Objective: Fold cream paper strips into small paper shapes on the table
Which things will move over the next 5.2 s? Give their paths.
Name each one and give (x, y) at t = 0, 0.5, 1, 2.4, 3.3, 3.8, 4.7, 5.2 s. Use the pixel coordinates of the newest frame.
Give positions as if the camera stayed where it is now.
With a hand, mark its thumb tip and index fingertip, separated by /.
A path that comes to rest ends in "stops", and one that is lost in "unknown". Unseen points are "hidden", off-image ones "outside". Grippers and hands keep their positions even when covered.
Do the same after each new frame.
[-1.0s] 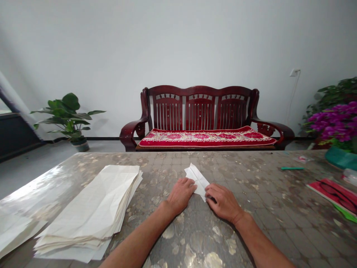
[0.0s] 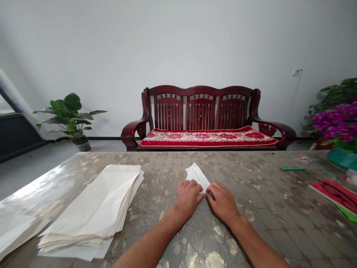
folded cream paper: (198, 179) (199, 179) (195, 180) (190, 195) (195, 183) stops
left hand: (204, 196)/(202, 192) (202, 193)/(200, 188) (196, 191)/(196, 188) (192, 197)/(194, 188) (189, 201)/(197, 195) (194, 197)/(196, 197) (198, 209)/(201, 206) (200, 206)/(199, 207)
right hand: (209, 193)/(208, 194) (210, 192)/(211, 178) (208, 196)/(203, 195) (206, 194)/(206, 192) (201, 196)/(198, 198) (200, 196)/(199, 199) (202, 195)/(200, 192) (202, 184)/(203, 177)

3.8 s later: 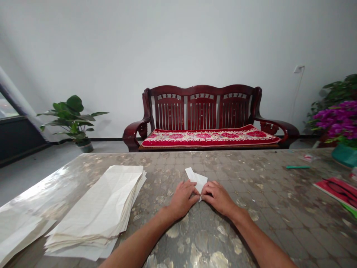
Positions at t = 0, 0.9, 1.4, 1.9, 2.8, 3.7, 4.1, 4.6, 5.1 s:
folded cream paper: (197, 181) (196, 181) (197, 181) (198, 179) (195, 190) (193, 202) (198, 197) (201, 194) (196, 188)
left hand: (197, 197)/(199, 197) (201, 208)/(204, 205) (204, 205)/(202, 207) (200, 198)/(193, 179) (182, 194)/(184, 191) (192, 203)/(196, 183) (194, 194)/(195, 192) (195, 196)/(194, 198) (203, 210)/(204, 201)
right hand: (203, 195)/(202, 198) (205, 195)/(203, 191) (204, 183)/(205, 177) (202, 179)/(206, 178) (207, 205)/(201, 193) (211, 202)/(209, 198) (216, 199)/(210, 186) (216, 197)/(211, 193) (212, 195)/(213, 197)

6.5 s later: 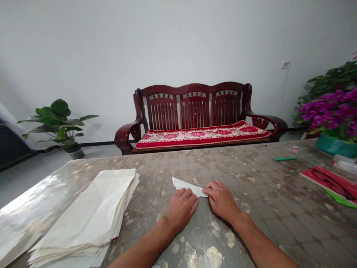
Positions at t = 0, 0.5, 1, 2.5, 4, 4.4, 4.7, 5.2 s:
folded cream paper: (189, 187) (188, 192) (188, 191) (190, 185) (188, 185) (190, 183) (191, 180) (189, 175)
left hand: (197, 201)/(196, 202) (179, 181)/(179, 180) (179, 180)/(178, 177) (192, 215)/(199, 204) unknown
right hand: (210, 195)/(202, 195) (206, 192)/(205, 194) (206, 190)/(203, 190) (200, 197)/(200, 198) (195, 186)/(192, 184) (190, 185)/(191, 180) (194, 184)/(192, 178) (199, 182)/(193, 173)

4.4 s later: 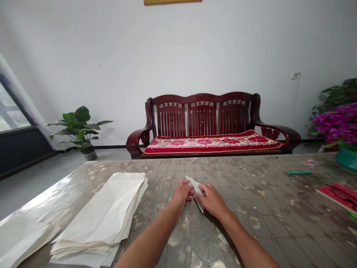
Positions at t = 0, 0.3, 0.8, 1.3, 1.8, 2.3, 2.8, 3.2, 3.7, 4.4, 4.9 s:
folded cream paper: (197, 191) (197, 188) (196, 182) (199, 189) (198, 194) (198, 192) (198, 191) (198, 189) (193, 189) (195, 206) (197, 203)
left hand: (194, 185)/(192, 181) (197, 188)/(198, 184) (196, 186)/(195, 181) (193, 185)/(195, 180) (187, 187)/(191, 185) (189, 191)/(191, 193) (191, 201)/(198, 194) (198, 220)/(203, 201) (198, 223)/(202, 201) (197, 236)/(204, 212) (192, 225)/(198, 207)
right hand: (197, 193)/(198, 188) (201, 192)/(199, 186) (206, 191)/(200, 181) (204, 187)/(200, 177) (209, 191)/(203, 182) (207, 193)/(203, 194) (208, 198)/(204, 197) (208, 197)/(203, 196) (198, 191)/(194, 182) (194, 196)/(189, 185) (205, 196)/(201, 189)

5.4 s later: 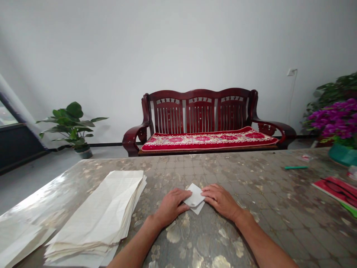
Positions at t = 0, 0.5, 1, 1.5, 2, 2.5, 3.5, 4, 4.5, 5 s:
folded cream paper: (195, 198) (195, 198) (195, 197) (195, 198) (198, 197) (197, 195) (199, 184) (198, 194) (195, 193) (193, 191)
left hand: (192, 208)/(194, 196) (187, 197)/(190, 200) (183, 194)/(181, 198) (181, 193)/(185, 186) (191, 202)/(198, 189) (196, 206)/(196, 192) (195, 187)/(190, 186) (189, 193)/(193, 194) (191, 201)/(193, 199) (186, 197)/(188, 198)
right hand: (204, 198)/(200, 196) (204, 192)/(205, 196) (205, 189)/(206, 193) (206, 188)/(207, 190) (206, 191)/(201, 189) (205, 192)/(201, 184) (204, 193)/(208, 172) (202, 192)/(200, 193) (202, 196)/(199, 199) (201, 191)/(204, 195)

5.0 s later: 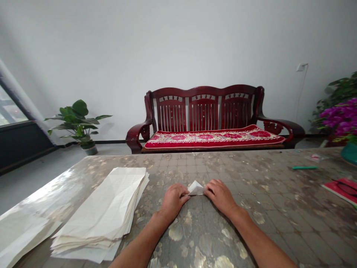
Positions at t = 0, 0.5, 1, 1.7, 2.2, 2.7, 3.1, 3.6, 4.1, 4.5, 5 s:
left hand: (188, 195)/(190, 196) (185, 193)/(186, 193) (185, 193)/(185, 196) (184, 189)/(182, 194) (184, 190)/(182, 194) (185, 191)/(188, 188) (188, 194)/(196, 195) (191, 194)/(197, 193) (193, 190)/(195, 189) (192, 189)/(198, 185) (192, 191)/(198, 183)
right hand: (204, 190)/(206, 194) (206, 192)/(207, 196) (207, 192)/(208, 196) (208, 188)/(209, 193) (208, 193)/(210, 197) (208, 193)/(209, 197) (208, 193)/(209, 198) (207, 193)/(209, 195) (207, 193)/(207, 192) (202, 200)/(197, 198) (216, 203)/(208, 202)

